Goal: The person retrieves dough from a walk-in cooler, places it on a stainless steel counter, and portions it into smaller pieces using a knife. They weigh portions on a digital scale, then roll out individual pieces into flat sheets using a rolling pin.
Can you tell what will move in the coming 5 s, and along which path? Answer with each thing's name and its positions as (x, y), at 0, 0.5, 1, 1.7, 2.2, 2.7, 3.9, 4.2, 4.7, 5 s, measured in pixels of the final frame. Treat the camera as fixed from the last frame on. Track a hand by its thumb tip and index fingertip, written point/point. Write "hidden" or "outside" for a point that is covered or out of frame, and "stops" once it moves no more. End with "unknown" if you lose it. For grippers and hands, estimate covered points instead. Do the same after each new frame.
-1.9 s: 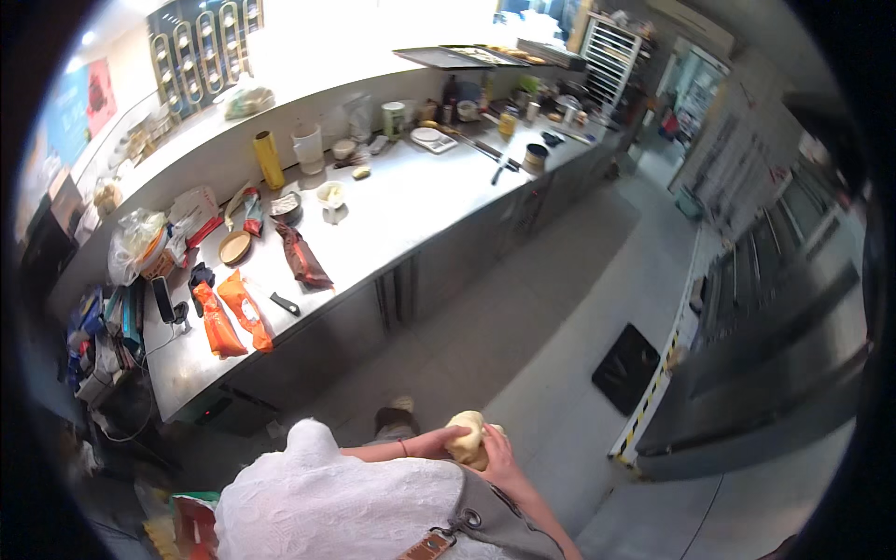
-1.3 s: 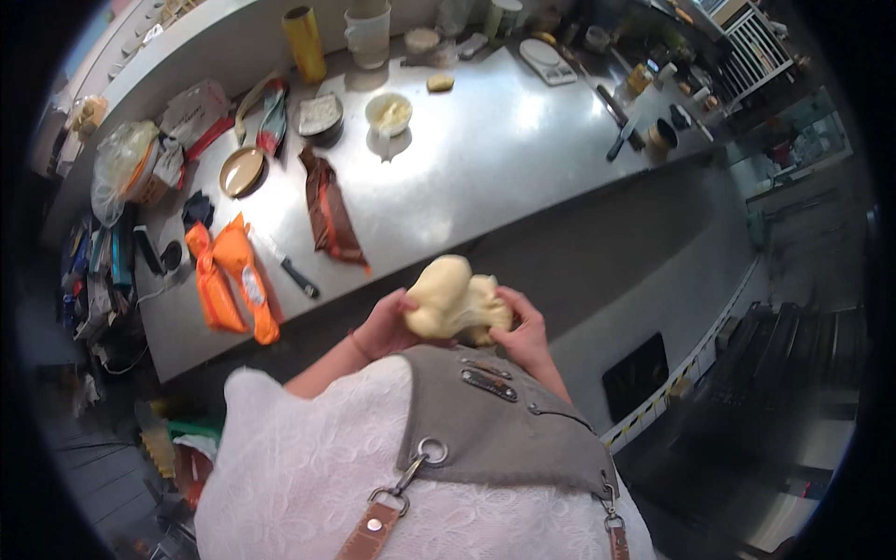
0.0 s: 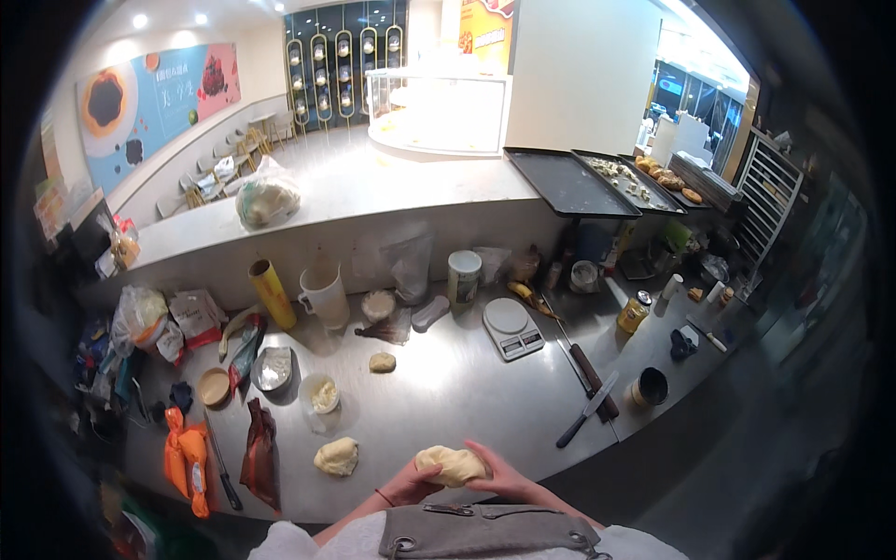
large pale dough lump: (449, 465) (536, 426) (502, 413) (468, 422) (466, 422) (463, 428) (457, 438) (458, 437) (462, 429) (461, 422)
long black-handled serrated knife: (580, 375) (580, 375) (580, 375) (591, 386) (608, 429) (619, 457) (487, 456) (490, 463) (478, 453) (464, 446)
left hand: (437, 466)/(452, 454) (528, 436)/(494, 416) (494, 412)/(484, 411) (467, 439)/(440, 416) (469, 443)/(448, 416) (464, 448)/(449, 420) (456, 454)/(440, 441) (456, 453)/(441, 439) (457, 445)/(446, 434) (453, 442)/(444, 433)
right hand: (465, 485)/(464, 443) (548, 433)/(538, 415) (589, 414)/(593, 411) (609, 412)/(614, 405) (617, 454)/(626, 442) (615, 497)/(621, 494) (515, 478)/(528, 475) (517, 482)/(529, 480) (503, 470)/(515, 469) (491, 458)/(504, 458)

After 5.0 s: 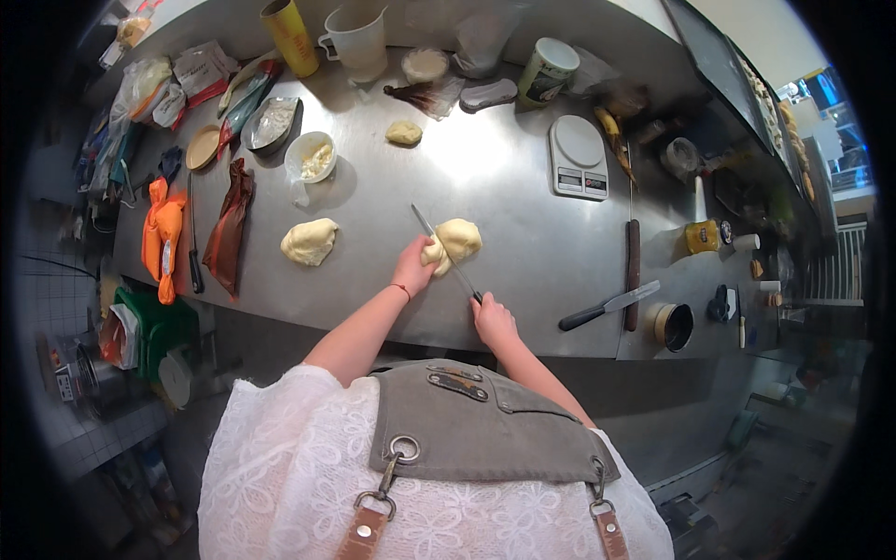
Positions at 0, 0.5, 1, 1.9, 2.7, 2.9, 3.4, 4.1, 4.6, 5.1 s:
large pale dough lump: (458, 239) (454, 242) (471, 235) (578, 126) (578, 126) (573, 122) (512, 155) (442, 215) stops
long black-handled serrated knife: (452, 263) (523, 280) (487, 258) (487, 246) (487, 246) (487, 246) (487, 246) (506, 253) (457, 262) (447, 283)
small pale dough chunk: (434, 256) (389, 229) (380, 229) (380, 229) (380, 229) (379, 228) (377, 233) (413, 245) stops
left hand: (437, 261)/(432, 243) (389, 236)/(385, 204) (479, 245)/(483, 218) (478, 197)/(471, 190) (424, 239)/(423, 232) (391, 221)/(381, 200) (389, 222)/(372, 205) (413, 257)/(401, 231) (405, 250)/(400, 235) (405, 248)/(399, 236)
right hand: (472, 302)/(486, 307) (527, 337)/(537, 335) (509, 292)/(530, 267) (604, 142)/(616, 131) (605, 138)/(604, 123) (576, 120)/(593, 102) (511, 151)/(527, 132) (500, 289)/(510, 283) (473, 313)/(487, 308) (471, 311)/(474, 306)

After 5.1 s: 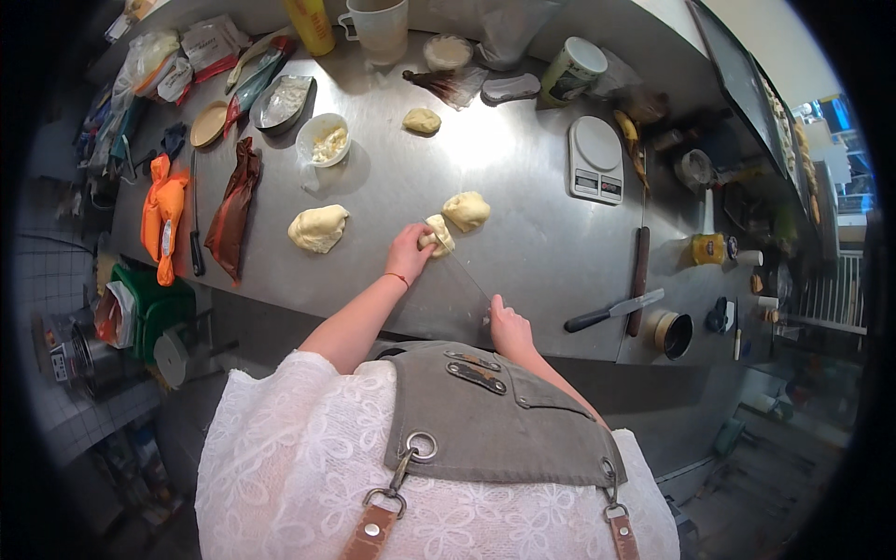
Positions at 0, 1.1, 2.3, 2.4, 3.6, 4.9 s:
large pale dough lump: (466, 211) (466, 211) (598, 162) (607, 153) (612, 137) (468, 257)
long black-handled serrated knife: (470, 283) (530, 266) (518, 240) stops
small pale dough chunk: (434, 237) (386, 224) (386, 224) (386, 224) (395, 226) (398, 227)
left hand: (433, 245)/(427, 232) (443, 242)/(455, 232) (532, 163)/(528, 147) (527, 165)/(522, 150) (413, 203)/(416, 201) (461, 237)/(474, 234)
right hand: (497, 314)/(500, 310) (533, 311)/(545, 304) (607, 164)/(615, 153) (617, 154)/(628, 145) (620, 138)/(641, 129) (492, 274)/(499, 238)

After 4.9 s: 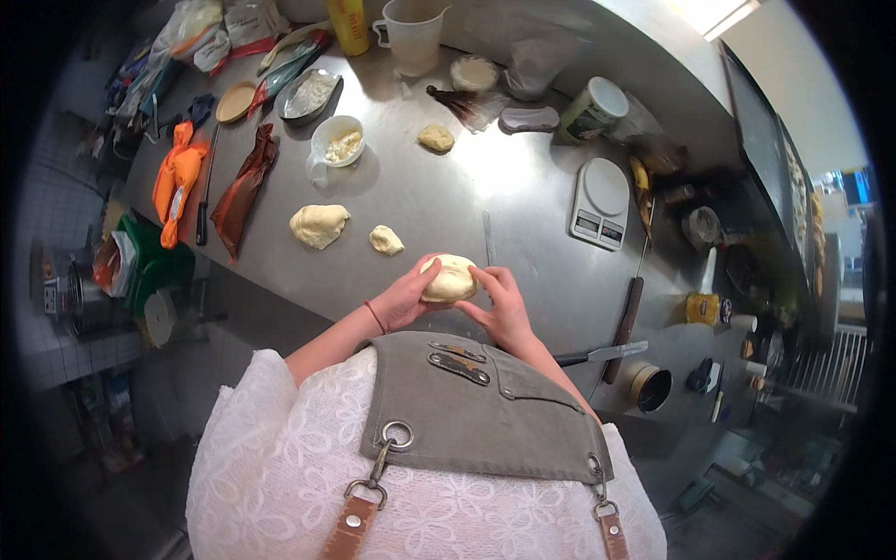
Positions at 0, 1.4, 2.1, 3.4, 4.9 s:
large pale dough lump: (448, 279) (432, 274) (425, 275) (484, 292) (612, 187)
long black-handled serrated knife: (491, 259) (494, 280) (463, 326) (482, 263) (482, 263)
left hand: (437, 260)/(452, 259) (439, 287)/(422, 272) (436, 289)/(421, 272) (497, 305)/(502, 285) (463, 293)/(471, 279)
right hand: (462, 301)/(474, 267) (494, 328)/(508, 317) (477, 372)/(489, 373) (498, 310)/(508, 284) (547, 283)/(551, 271)

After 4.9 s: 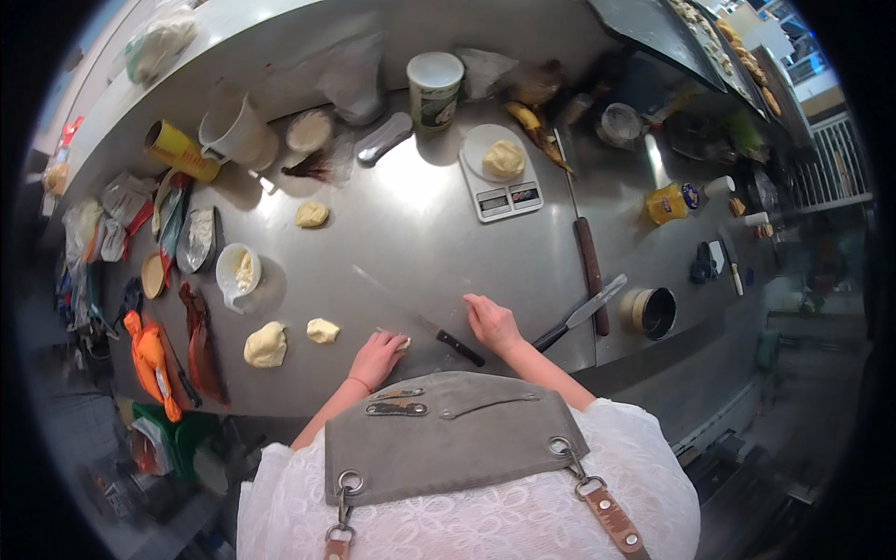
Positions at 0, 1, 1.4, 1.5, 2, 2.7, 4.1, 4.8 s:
large pale dough lump: (504, 160) (504, 160) (504, 160) (504, 160) (525, 146) (373, 223) stops
large pale dough lump: (266, 344) (266, 344) (266, 344) (266, 344) (263, 337) (250, 352) (257, 363) (366, 346)
long black-handled serrated knife: (421, 318) (421, 318) (421, 318) (421, 318) (421, 318) (421, 318) (431, 329) (479, 319)
small pale dough chunk: (322, 330) (322, 330) (322, 330) (322, 330) (322, 330) (326, 330) (312, 245) (312, 245)
tiny pale dough scrap: (405, 343) (401, 333) (328, 294) (319, 287) (322, 291) (322, 291) hidden hidden
left hand: (404, 354)/(404, 339) (397, 337)/(396, 330) (321, 300)/(315, 291) (314, 294)/(305, 284) (256, 334)/(245, 326) (307, 355)/(302, 335) (259, 363)/(254, 354) (348, 341)/(354, 329)
right hand: (473, 308)/(469, 297) (462, 326)/(461, 309) (491, 248)/(497, 226) (497, 208)/(511, 182) (514, 137)/(523, 129) (359, 254)/(362, 201) (445, 397)/(454, 385) (481, 404)/(489, 402)

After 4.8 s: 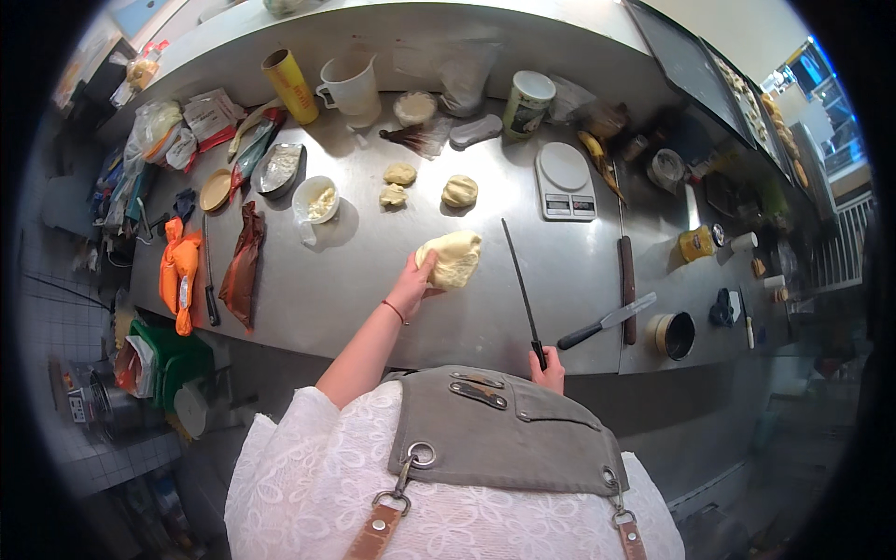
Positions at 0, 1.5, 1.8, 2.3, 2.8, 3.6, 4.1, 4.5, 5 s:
large pale dough lump: (451, 260) (452, 271) (424, 281) (536, 245) (578, 158) (573, 163) stops
long black-handled serrated knife: (526, 298) (476, 297) (536, 362) (493, 311) (493, 311) (493, 311) (496, 291) (499, 293) (484, 294)
small rounded dough piece: hidden (464, 260) (460, 255) (460, 255) (460, 255) (460, 255) (458, 247) (437, 259) (445, 254)
left hand: (434, 254)/(434, 254) (443, 281)/(444, 261) (425, 280)/(424, 266) (538, 241)/(529, 229) (460, 206)/(459, 203) (456, 255)/(446, 243) (465, 255)/(457, 231) (437, 251)/(439, 263) (443, 269)/(439, 253)
right hand: (531, 353)/(537, 355) (510, 324)/(520, 325) (558, 369)/(567, 367) (534, 265)/(559, 245) (593, 156)/(603, 146) (598, 187)/(596, 173) (515, 297)/(530, 283) (531, 324)/(540, 316) (514, 326)/(524, 328)

